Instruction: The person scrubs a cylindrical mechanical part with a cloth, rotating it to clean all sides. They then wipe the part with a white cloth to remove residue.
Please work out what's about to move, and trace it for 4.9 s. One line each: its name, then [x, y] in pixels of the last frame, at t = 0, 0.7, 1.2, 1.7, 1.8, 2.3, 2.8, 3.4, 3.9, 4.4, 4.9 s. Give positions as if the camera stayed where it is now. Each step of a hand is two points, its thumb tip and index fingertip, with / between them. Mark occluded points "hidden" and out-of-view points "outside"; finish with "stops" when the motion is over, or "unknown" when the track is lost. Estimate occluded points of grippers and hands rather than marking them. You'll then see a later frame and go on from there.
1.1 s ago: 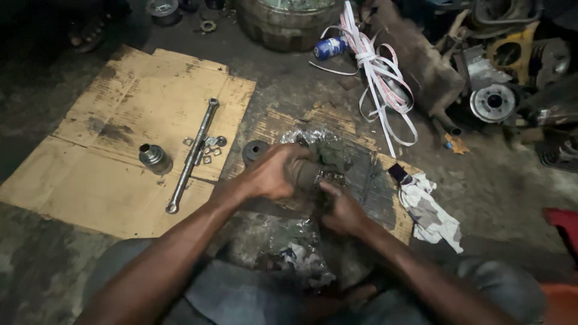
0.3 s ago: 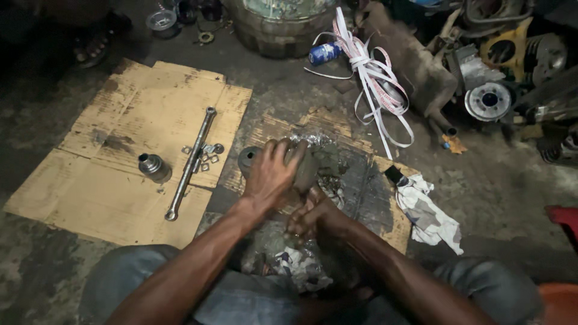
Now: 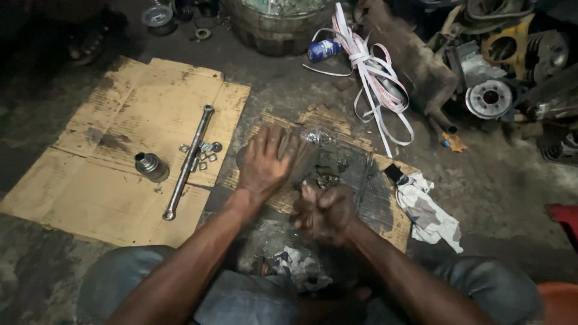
ribbed cylindrical rubber boot: [297, 161] [278, 132] [282, 135] [292, 147] [296, 151] [299, 168] [305, 165] [293, 185] [293, 179] [291, 170] [288, 156]
left hand: [284, 152]/[293, 133] [267, 157]/[264, 114] [297, 158]/[270, 116] [304, 173]/[291, 123] [302, 180]/[298, 130] [282, 167]/[290, 143] [298, 197]/[297, 146] [289, 213]/[297, 165] [279, 200]/[302, 155] [285, 183]/[298, 157] [280, 174]/[286, 135]
right hand: [327, 207]/[306, 204] [345, 182]/[343, 162] [315, 176]/[329, 144] [331, 175]/[322, 165] [326, 181]/[327, 165] [334, 185]/[350, 127] [309, 176]/[351, 131] [351, 169]/[305, 175] [353, 172]/[307, 171] [323, 206]/[314, 176] [317, 205]/[317, 165]

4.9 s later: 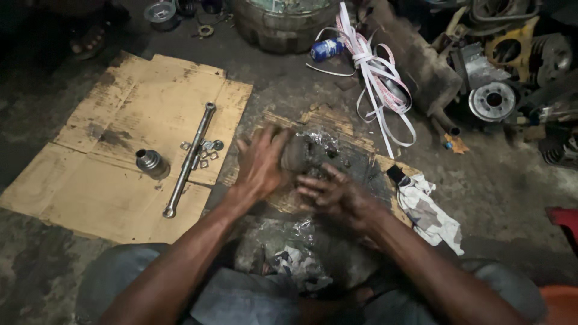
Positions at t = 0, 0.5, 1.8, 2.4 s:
left hand: [284, 172]/[290, 133] [287, 174]/[291, 132] [312, 172]/[296, 127] [311, 189]/[307, 135]
right hand: [322, 204]/[321, 163] [316, 200]/[323, 153] [338, 167]/[335, 165] [343, 166]/[351, 143]

